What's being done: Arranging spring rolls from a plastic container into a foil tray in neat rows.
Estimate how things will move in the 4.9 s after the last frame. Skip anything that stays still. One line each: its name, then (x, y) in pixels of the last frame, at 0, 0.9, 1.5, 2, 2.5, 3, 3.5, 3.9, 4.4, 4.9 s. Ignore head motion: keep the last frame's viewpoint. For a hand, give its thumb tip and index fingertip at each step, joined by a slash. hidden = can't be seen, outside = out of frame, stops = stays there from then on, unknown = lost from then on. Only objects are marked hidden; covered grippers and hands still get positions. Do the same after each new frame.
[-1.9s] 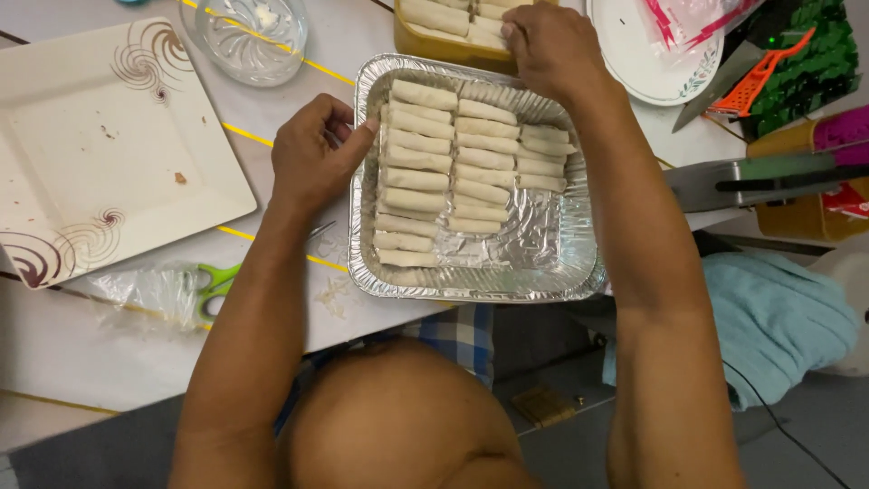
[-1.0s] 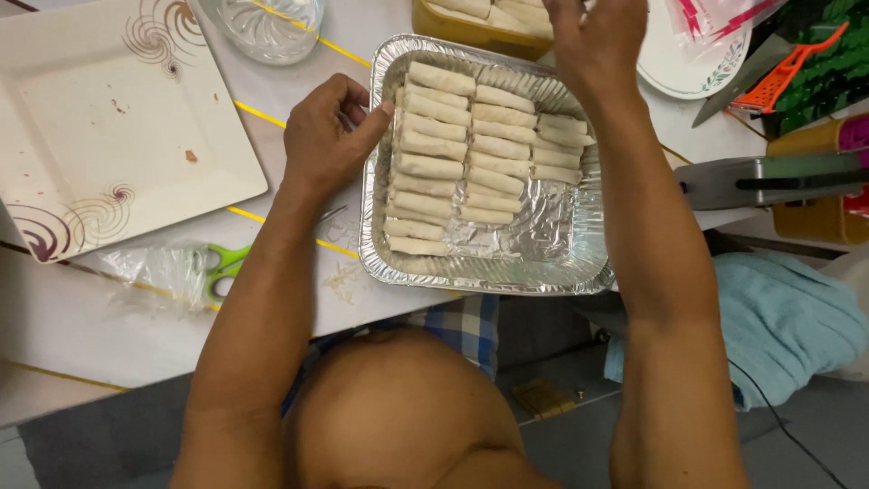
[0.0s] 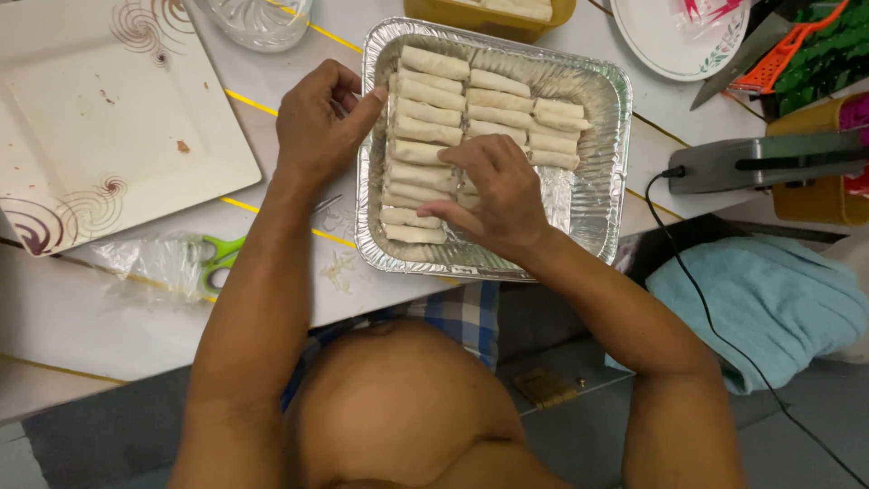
pale spring roll: (418, 175) (423, 176) (427, 174) (427, 175) (427, 176) (427, 176) (425, 174) (440, 179) (505, 173) (495, 180)
right hand: (417, 208)/(443, 158) (441, 203)/(461, 164) (440, 194)/(455, 169) (444, 187)/(455, 173) (443, 210)/(466, 158) (454, 209)/(472, 161) (438, 192)/(443, 173) (458, 190)/(460, 173) (525, 183)/(524, 170) (503, 198)/(524, 160)

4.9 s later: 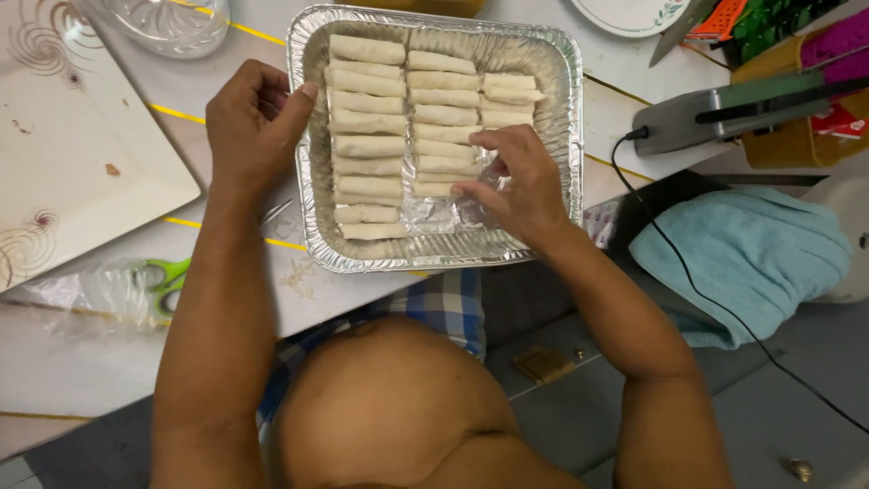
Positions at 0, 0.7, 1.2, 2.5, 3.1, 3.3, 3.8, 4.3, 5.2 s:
pale spring roll: hidden hidden outside outside outside outside (475, 41) (459, 105) (423, 157)
right hand: (455, 185)/(471, 143) (485, 142)/(501, 108) outside outside outside outside (488, 51)/(497, 25) (466, 123)/(471, 89) (433, 167)/(430, 149)

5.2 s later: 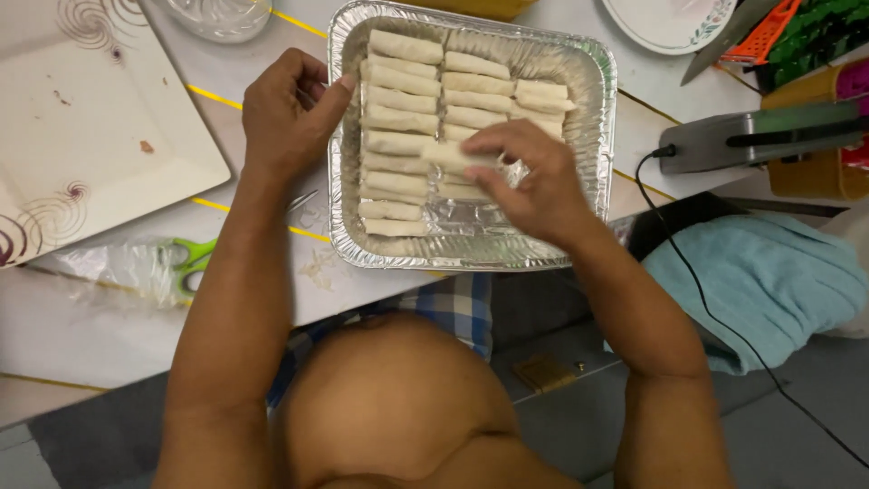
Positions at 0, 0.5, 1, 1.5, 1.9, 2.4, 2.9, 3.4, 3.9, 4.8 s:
pale spring roll: (455, 158) (393, 167) stops
right hand: (467, 168)/(466, 151) (393, 185)/(403, 168) (436, 206)/(454, 170) (448, 231)/(459, 206) (449, 230)/(459, 209) (461, 236)/(471, 204) outside outside outside outside

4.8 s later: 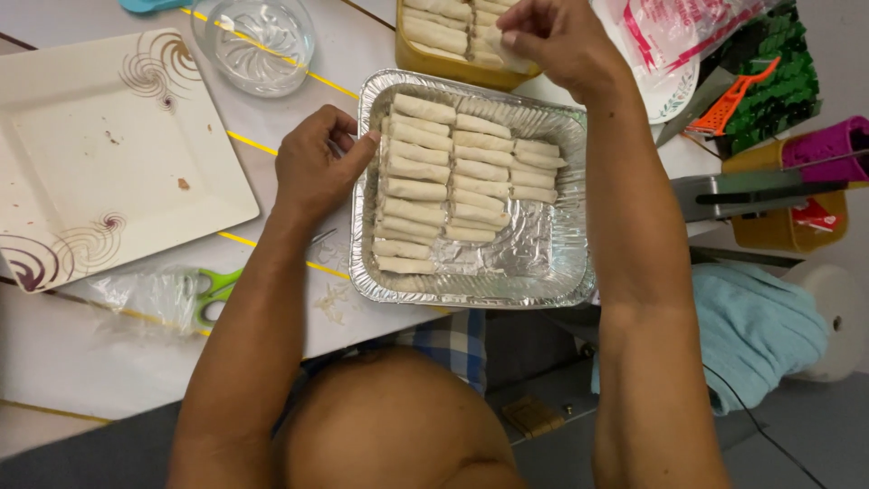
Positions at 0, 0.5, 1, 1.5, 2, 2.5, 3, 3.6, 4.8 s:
pale spring roll: (504, 48) (490, 59) (524, 64) (538, 174) stops
right hand: (504, 40)/(503, 31) (498, 67)/(502, 64) (541, 73)/(548, 63) (550, 178)/(551, 173) (552, 185)/(564, 163) (560, 184)/(551, 162) (540, 178)/(520, 165) (531, 96)/(524, 75) (439, 19)/(452, 19)

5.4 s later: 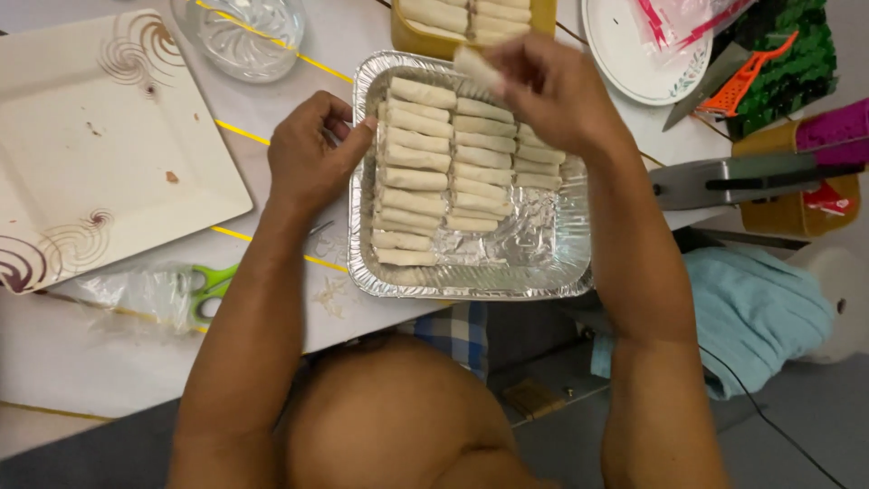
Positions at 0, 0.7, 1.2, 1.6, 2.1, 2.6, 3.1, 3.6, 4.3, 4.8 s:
pale spring roll: (479, 69) (490, 159) stops
pale spring roll: (434, 15) (434, 15) (434, 15) (434, 15) (434, 15) (428, 12) (425, 12) (432, 9) (491, 127) (489, 146)
right hand: (494, 85)/(490, 62) (503, 184)/(504, 149) (539, 174)/(538, 145) (532, 173)/(525, 146) (507, 49)/(505, 31) (460, 11)/(458, 24) (453, 13)/(453, 20) (449, 13)/(458, 18) (514, 130)/(517, 128) (516, 147)/(515, 138)

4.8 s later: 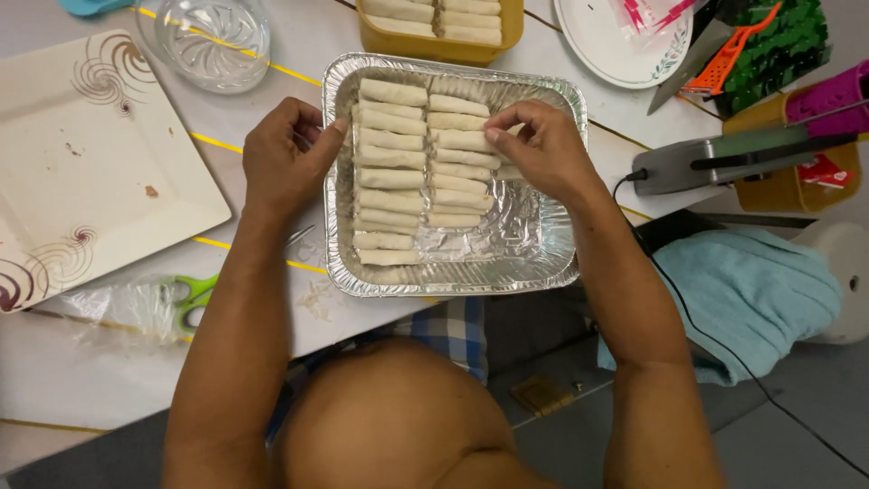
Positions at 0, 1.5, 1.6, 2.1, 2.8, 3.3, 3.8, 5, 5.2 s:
right hand: (488, 140)/(486, 130) outside outside outside outside outside (472, 125)/(474, 117) (459, 21)/outside outside

